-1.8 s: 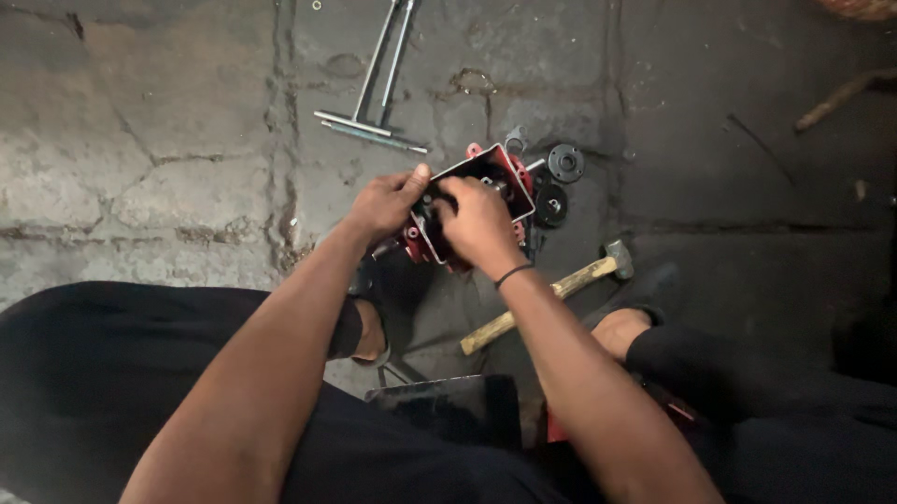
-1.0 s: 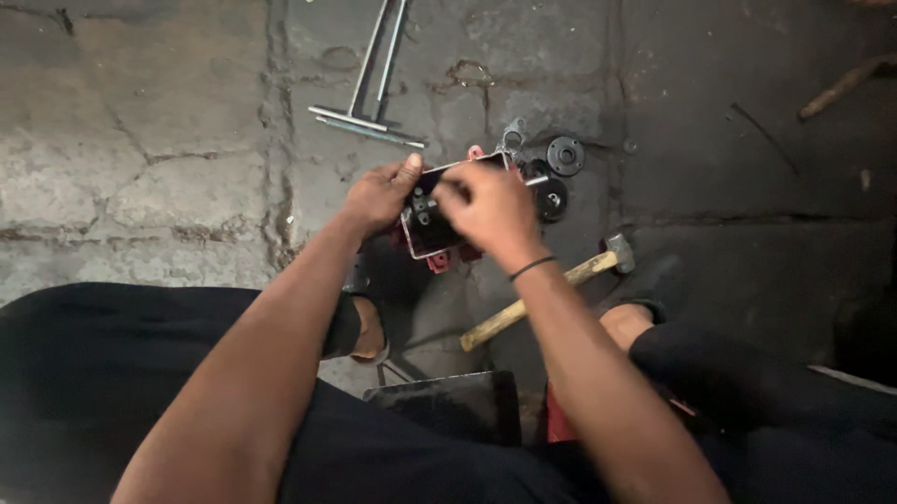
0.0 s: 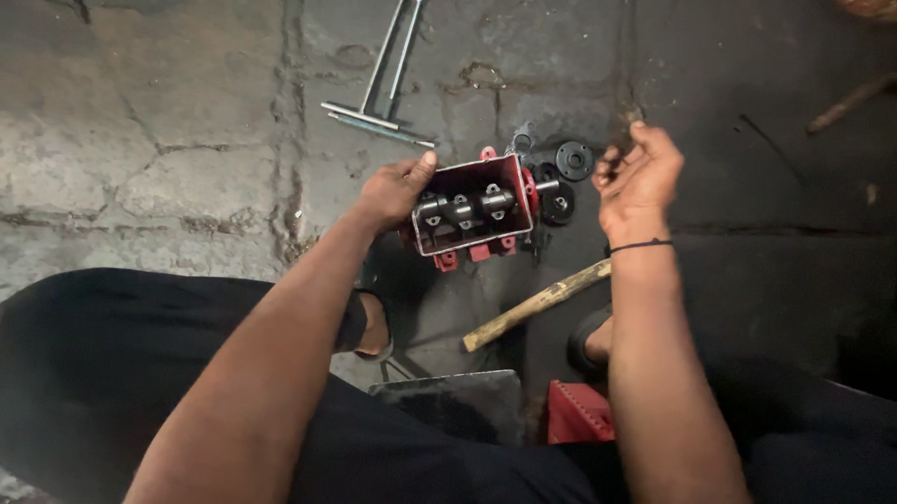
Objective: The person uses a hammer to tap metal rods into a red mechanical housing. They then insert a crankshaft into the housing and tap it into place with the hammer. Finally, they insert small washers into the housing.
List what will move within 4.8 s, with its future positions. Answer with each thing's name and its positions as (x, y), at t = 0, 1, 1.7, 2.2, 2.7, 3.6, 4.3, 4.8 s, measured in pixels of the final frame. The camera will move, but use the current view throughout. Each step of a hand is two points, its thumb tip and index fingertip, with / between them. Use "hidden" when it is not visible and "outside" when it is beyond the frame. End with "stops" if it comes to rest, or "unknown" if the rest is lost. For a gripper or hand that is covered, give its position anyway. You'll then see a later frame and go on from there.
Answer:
small metal bearing cap: (634, 116) (553, 138) (532, 235) (523, 278) (514, 275) hidden hidden hidden
left hand: (434, 155)/(428, 169) (436, 154)/(428, 166) (443, 163)/(405, 221) (441, 164)/(406, 223) (442, 165)/(402, 211) (436, 153)/(414, 215) (426, 155)/(415, 208) (431, 153)/(413, 208)
right hand: (642, 125)/(631, 128) (570, 136)/(554, 143) (571, 218)/(564, 229) (517, 269)/(521, 274) (521, 256)/(516, 260) (522, 251)/(509, 190) (507, 273)/(499, 203) (486, 280)/(474, 209)

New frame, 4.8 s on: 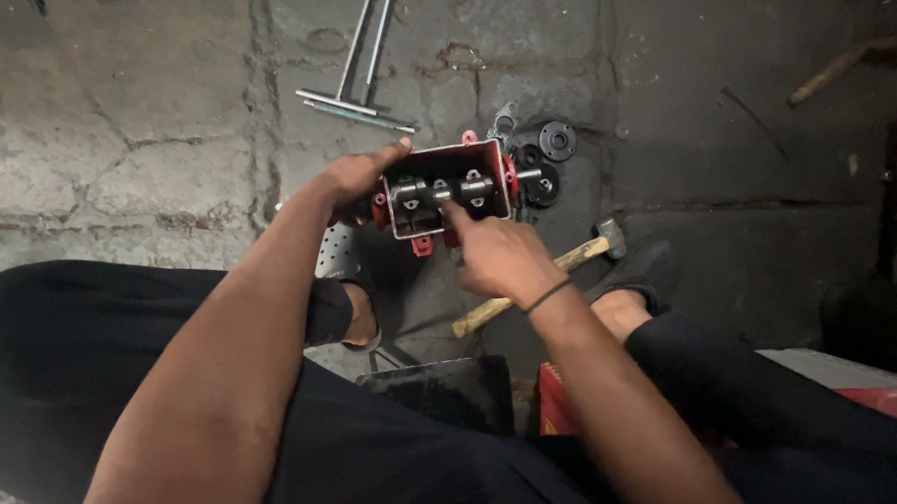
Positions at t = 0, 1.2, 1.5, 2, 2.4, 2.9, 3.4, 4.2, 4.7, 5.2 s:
red metal housing with crankshaft: (444, 190) (467, 188) (467, 188) (456, 192) (443, 190) (434, 193) (441, 210) (439, 203) (433, 192) (437, 189)
left hand: (406, 141)/(392, 198) (432, 144)/(411, 178) (435, 145)/(413, 176) (421, 149)/(397, 176) (407, 147)/(377, 171) (407, 144)/(367, 161) (425, 159)/(378, 169) (419, 155)/(371, 178) (409, 144)/(374, 157) (408, 141)/(371, 162)
right hand: (469, 268)/(454, 196) (437, 250)/(431, 208) (429, 248)/(437, 201) (517, 168)/(514, 164) (547, 158)/(557, 169) (521, 194)/(515, 213) (525, 212)/(519, 241) (522, 197)/(519, 222) (514, 238)/(512, 226) (510, 265)/(511, 248)

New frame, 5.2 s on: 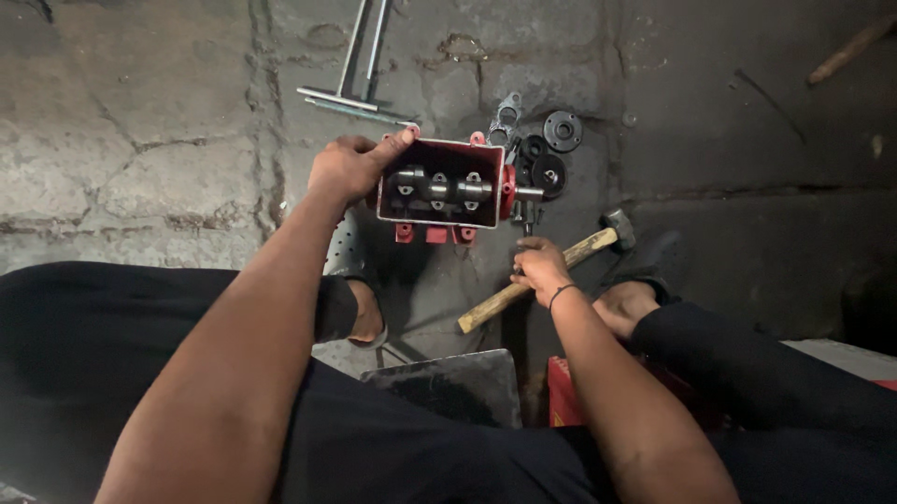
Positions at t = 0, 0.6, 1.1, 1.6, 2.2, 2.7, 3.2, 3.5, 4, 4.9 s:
red metal housing with crankshaft: (440, 185) (438, 184) (437, 184) (435, 185) (437, 183) (439, 184) (440, 186) (443, 189) (439, 185) (458, 182)
small metal bearing cap: hidden hidden (515, 247) (515, 262) (521, 263) (517, 268) (517, 270) (517, 273) (514, 257) (507, 267)
left hand: (409, 137)/(374, 160) (408, 136)/(371, 162) (408, 136)/(371, 159) (407, 136)/(375, 164) (410, 134)/(372, 160) (410, 136)/(374, 161) (414, 135)/(374, 161) (414, 138)/(375, 173) (410, 135)/(384, 175) (379, 135)/(388, 162)
right hand: (517, 261)/(518, 243) (521, 248)/(520, 241) (520, 221)/(507, 227) (511, 241)/(511, 241) (525, 242)/(516, 243) (512, 247)/(509, 245) (511, 251)/(512, 246) (509, 255)/(512, 248) (529, 228)/(521, 226) (498, 175)/(510, 160)

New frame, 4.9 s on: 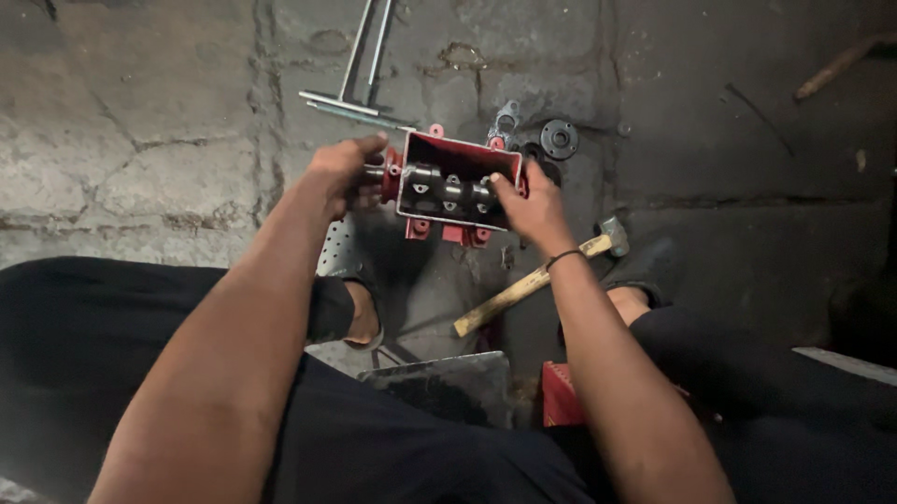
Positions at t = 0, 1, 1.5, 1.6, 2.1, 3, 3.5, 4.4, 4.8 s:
red metal housing with crankshaft: (457, 183) (455, 168) (458, 143) (460, 142) (436, 157) (437, 190) (440, 188) (433, 187) (431, 178)
left hand: (381, 137)/(389, 164) (379, 127)/(372, 144) (408, 146)/(403, 151) (420, 158)/(407, 153) (410, 155)/(387, 160) (408, 168)/(377, 147) (413, 169)/(378, 145) (407, 166)/(373, 139) (401, 161)/(367, 145)
right hand: (496, 177)/(507, 164) (495, 165)/(511, 167) (499, 152)/(506, 164) (502, 151)/(508, 165) (461, 183)/(488, 195) (457, 212)/(448, 161) (466, 209)/(454, 155) (493, 177)/(499, 153) (480, 185)/(473, 161)

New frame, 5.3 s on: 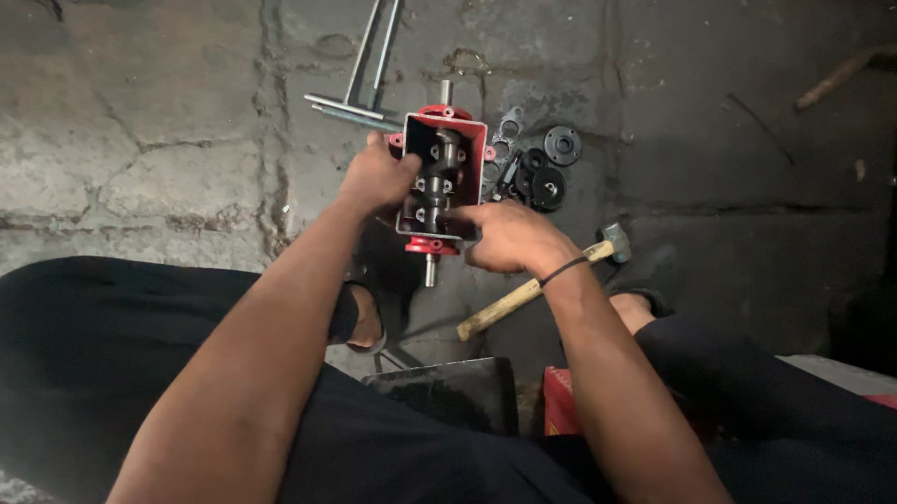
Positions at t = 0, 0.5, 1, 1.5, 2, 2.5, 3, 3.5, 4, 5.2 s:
red metal housing with crankshaft: (440, 179) (434, 177) (435, 179) (436, 177) (439, 180) (441, 179) (452, 192) (457, 191) (455, 194) (451, 187)
left hand: (411, 159)/(377, 145) (404, 159)/(372, 151) (407, 161)/(372, 150) (409, 162)/(373, 149) (411, 159)/(374, 148) (412, 162)/(375, 149) (431, 173)/(393, 152) (434, 174)/(394, 152) (431, 176)/(394, 147) (426, 170)/(390, 148)
right hand: (474, 257)/(441, 217) (463, 256)/(442, 218) (455, 257)/(441, 219) (465, 196)/(467, 182) (448, 224)/(452, 204) (448, 209)/(450, 188) (456, 204)/(458, 184) (471, 181)/(476, 170) (470, 170)/(473, 160) (457, 201)/(459, 189)

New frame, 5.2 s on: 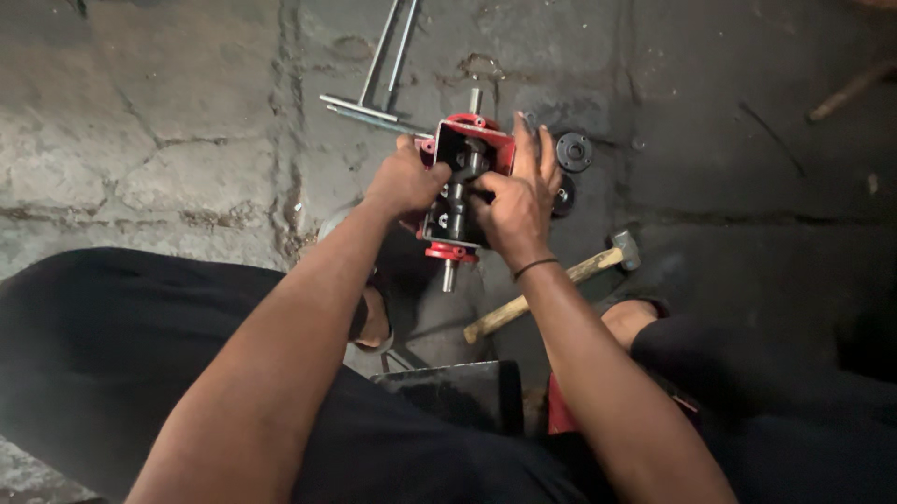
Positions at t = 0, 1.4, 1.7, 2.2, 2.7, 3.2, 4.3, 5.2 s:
right hand: (473, 198)/(476, 186) (470, 212)/(471, 194) (470, 211)/(472, 194) (470, 212)/(475, 197) (468, 214)/(474, 197) (486, 153)/(489, 148) (483, 153)/(482, 143) (474, 176)/(476, 165)

